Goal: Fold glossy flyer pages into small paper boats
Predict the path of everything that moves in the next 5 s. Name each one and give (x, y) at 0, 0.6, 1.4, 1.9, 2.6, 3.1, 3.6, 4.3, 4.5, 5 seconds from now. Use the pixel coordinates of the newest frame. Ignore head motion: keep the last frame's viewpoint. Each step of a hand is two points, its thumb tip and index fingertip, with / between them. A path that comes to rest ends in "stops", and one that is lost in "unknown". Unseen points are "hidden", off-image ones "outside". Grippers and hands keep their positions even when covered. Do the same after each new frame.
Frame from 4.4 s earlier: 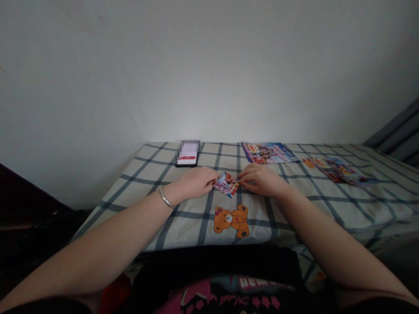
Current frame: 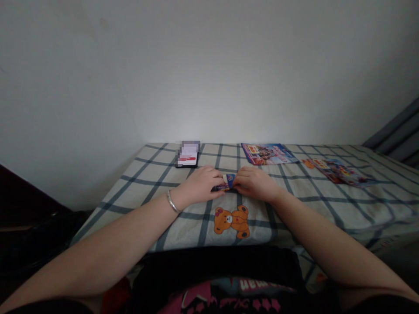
left hand: (224, 192)/(223, 187) (219, 188)/(221, 188) (218, 184)/(214, 186) (218, 186)/(214, 186) (223, 185)/(216, 188) (223, 183)/(221, 179) (223, 183)/(227, 178) stops
right hand: (235, 186)/(233, 187) (238, 185)/(237, 187) (238, 185)/(243, 186) (238, 184)/(244, 186) (236, 181)/(236, 182) (235, 180)/(237, 181) (234, 180)/(237, 181) (233, 181)/(234, 181) (232, 185)/(231, 181) (231, 185)/(230, 183)

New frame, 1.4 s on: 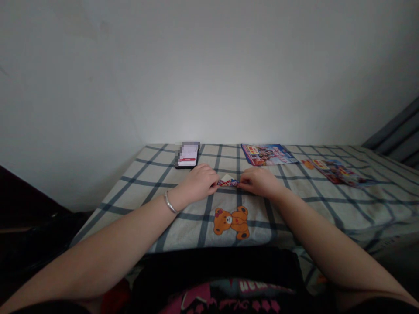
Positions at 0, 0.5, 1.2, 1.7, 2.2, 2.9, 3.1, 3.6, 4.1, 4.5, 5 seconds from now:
left hand: (218, 185)/(214, 187) (218, 186)/(214, 187) (223, 185)/(216, 189) (223, 184)/(221, 180) (223, 184)/(227, 179) (224, 183)/(226, 182) (223, 182)/(228, 181) (224, 183)/(226, 181) (222, 183)/(227, 183) (221, 186)/(225, 188) (216, 185)/(222, 189)
right hand: (238, 185)/(243, 186) (238, 185)/(244, 187) (236, 182)/(236, 183) (235, 180)/(237, 182) (234, 181)/(237, 182) (233, 181)/(234, 182) (232, 186)/(231, 182) (231, 186)/(230, 183) (233, 186)/(229, 189) (234, 187)/(231, 188) (241, 185)/(238, 188)

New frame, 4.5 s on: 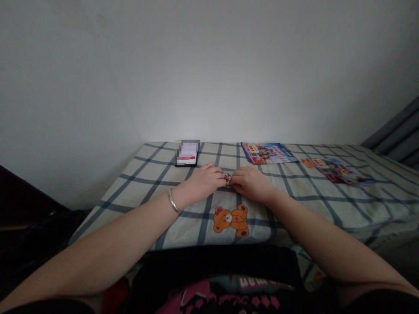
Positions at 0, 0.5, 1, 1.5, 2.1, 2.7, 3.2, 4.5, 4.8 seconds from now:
folded colorful flyer page: (228, 179) (228, 180) (227, 180) (228, 181) (227, 181) (227, 180) (227, 180) (219, 177) (218, 176)
left hand: (220, 184)/(225, 187) (215, 184)/(222, 187) (210, 185)/(217, 189) (209, 185)/(217, 190) (208, 187)/(215, 191) (212, 187)/(219, 186) (218, 187)/(224, 187) (216, 180)/(215, 180) (215, 180)/(218, 176)
right hand: (233, 185)/(230, 186) (240, 184)/(238, 186) (244, 184)/(242, 188) (246, 184)/(242, 187) (247, 186)/(242, 188) (241, 187)/(236, 187) (236, 187)/(230, 187) (229, 180)/(226, 180) (227, 178)/(222, 173)

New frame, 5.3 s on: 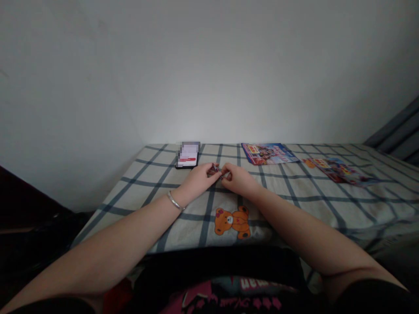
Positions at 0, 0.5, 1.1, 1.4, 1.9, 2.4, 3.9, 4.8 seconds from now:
folded colorful flyer page: (219, 172) (219, 173) (222, 178) (223, 181) (224, 181) (223, 181) (221, 180) (220, 179)
left hand: (220, 174)/(220, 169) (218, 175)/(220, 169) (216, 179)/(222, 168) (219, 183)/(227, 179) (219, 184)/(227, 183) (219, 183)/(226, 183) (218, 178)/(216, 182) (217, 172)/(214, 178)
right hand: (224, 181)/(221, 177) (224, 180)/(224, 175) (230, 177)/(226, 174) (234, 178)/(228, 176) (233, 176)/(228, 177) (226, 182)/(225, 175) (221, 178)/(223, 178) (222, 176)/(227, 181)

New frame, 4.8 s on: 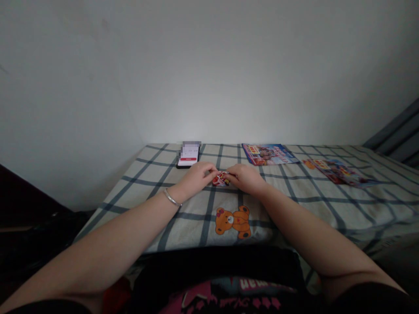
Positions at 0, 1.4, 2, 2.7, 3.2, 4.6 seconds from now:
folded colorful flyer page: (221, 179) (221, 170) (221, 174) stops
right hand: (223, 176)/(228, 181) (224, 174)/(230, 178) (223, 180)/(225, 181) (226, 174)/(226, 175) (222, 175)/(222, 175) (223, 173)/(221, 172)

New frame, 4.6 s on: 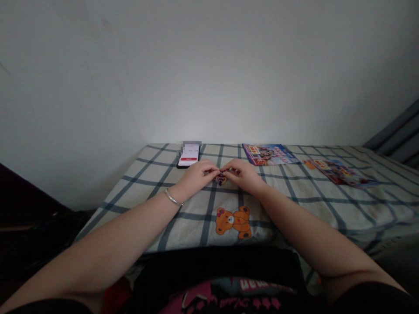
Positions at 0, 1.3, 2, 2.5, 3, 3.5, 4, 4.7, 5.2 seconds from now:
left hand: (218, 172)/(220, 174) (214, 172)/(220, 174) (216, 173)/(219, 176) (216, 174)/(218, 177) (216, 174)/(218, 176) (216, 174)/(218, 176) (216, 174)/(218, 176) (218, 177)/(213, 173) (219, 177)/(209, 176)
right hand: (223, 173)/(222, 172) (232, 175)/(223, 175) (225, 176)/(225, 177) (225, 175)/(227, 176) (225, 177)/(225, 177) (224, 177)/(225, 176) (224, 177)/(227, 177) (229, 177)/(235, 171) (230, 174)/(238, 177)

